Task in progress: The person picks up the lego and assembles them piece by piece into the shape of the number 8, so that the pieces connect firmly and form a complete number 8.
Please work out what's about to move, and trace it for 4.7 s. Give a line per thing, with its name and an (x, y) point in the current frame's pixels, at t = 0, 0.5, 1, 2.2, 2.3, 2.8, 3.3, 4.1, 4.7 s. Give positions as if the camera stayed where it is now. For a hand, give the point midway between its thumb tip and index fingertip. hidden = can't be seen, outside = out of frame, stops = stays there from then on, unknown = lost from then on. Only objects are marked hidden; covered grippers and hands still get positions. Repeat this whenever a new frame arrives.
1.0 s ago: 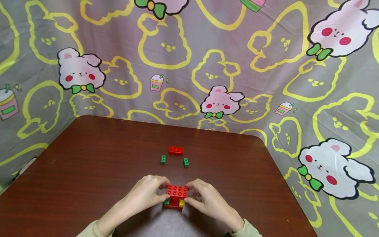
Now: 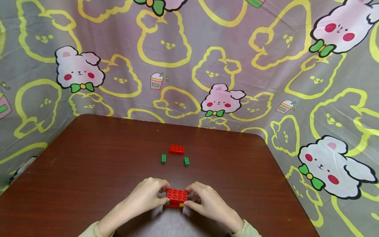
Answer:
left hand: (169, 196) (168, 196) (168, 198) (168, 199) (168, 199) (167, 199) (168, 199) (167, 196) (164, 178)

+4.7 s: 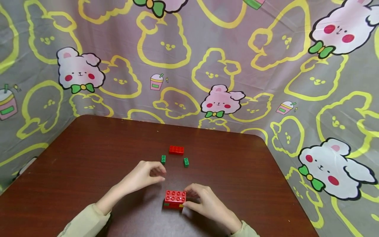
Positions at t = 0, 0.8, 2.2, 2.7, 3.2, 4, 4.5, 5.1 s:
left hand: (164, 178) (161, 161) (163, 158) (164, 159) (163, 160) (164, 160) (163, 161) (163, 167)

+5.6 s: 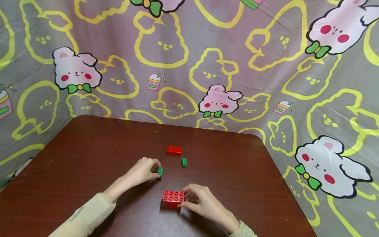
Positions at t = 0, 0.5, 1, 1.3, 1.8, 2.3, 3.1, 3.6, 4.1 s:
small green lego brick: (160, 172) (160, 174) (161, 175) (162, 179) (163, 185) (163, 187) (166, 191) stops
left hand: (159, 174) (160, 176) (160, 178) (161, 181) (162, 188) (162, 189) (165, 193) stops

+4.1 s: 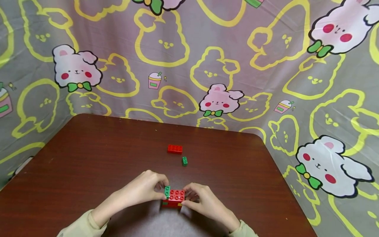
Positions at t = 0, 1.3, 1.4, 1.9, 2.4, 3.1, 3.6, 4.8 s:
right hand: (181, 199) (181, 199) (181, 199) (181, 199) (181, 199) (182, 199) (187, 188) (189, 167)

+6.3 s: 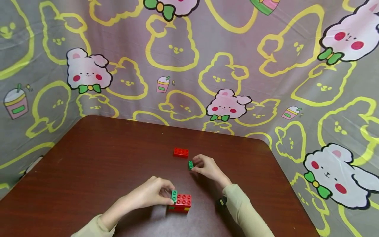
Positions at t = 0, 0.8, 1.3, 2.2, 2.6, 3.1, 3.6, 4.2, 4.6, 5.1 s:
small green lego brick: (191, 165) (191, 164) (191, 166) (194, 168) (195, 170) (195, 175) (194, 179) (196, 185) (196, 187) (196, 190)
right hand: (192, 165) (190, 166) (191, 166) (193, 169) (194, 171) (194, 176) (193, 181) (194, 186) (195, 189) (194, 193)

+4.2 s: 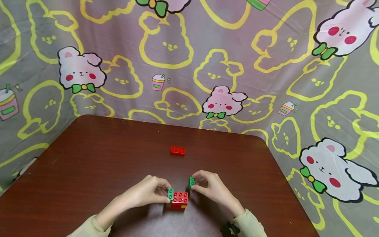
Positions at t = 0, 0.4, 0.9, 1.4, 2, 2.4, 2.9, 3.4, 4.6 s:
small green lego brick: (192, 182) (192, 185) (192, 188) (190, 190) (188, 194) stops
right hand: (191, 184) (191, 187) (190, 191) (189, 193) (187, 196) (187, 197) stops

